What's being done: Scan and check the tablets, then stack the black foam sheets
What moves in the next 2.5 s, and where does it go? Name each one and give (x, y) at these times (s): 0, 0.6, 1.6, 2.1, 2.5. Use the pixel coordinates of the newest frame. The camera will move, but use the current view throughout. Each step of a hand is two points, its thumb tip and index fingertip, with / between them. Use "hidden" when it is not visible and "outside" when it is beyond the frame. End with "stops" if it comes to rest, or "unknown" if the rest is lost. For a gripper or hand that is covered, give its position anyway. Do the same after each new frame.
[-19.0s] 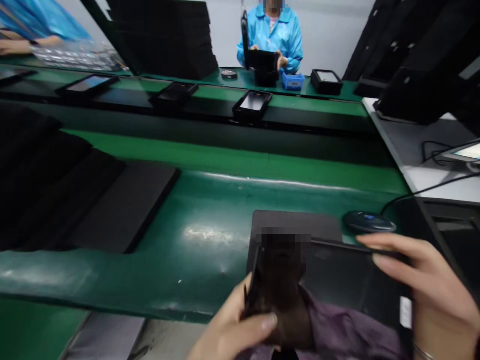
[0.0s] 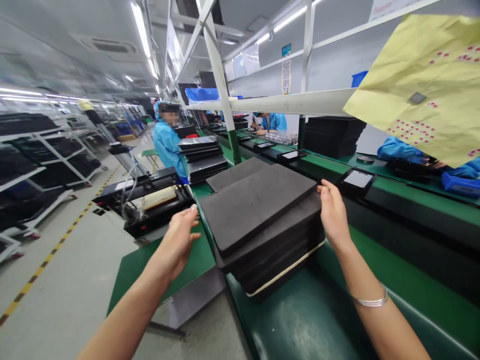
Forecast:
black foam sheet: (257, 203) (260, 211) (271, 208) stops
left hand: (191, 200)/(196, 204) (199, 189)/(213, 190) (202, 183)/(208, 190) unknown
right hand: (324, 187)/(320, 180) (324, 190)/(320, 183) (329, 197)/(326, 189) (329, 197)/(330, 187) (344, 168)/(354, 149)

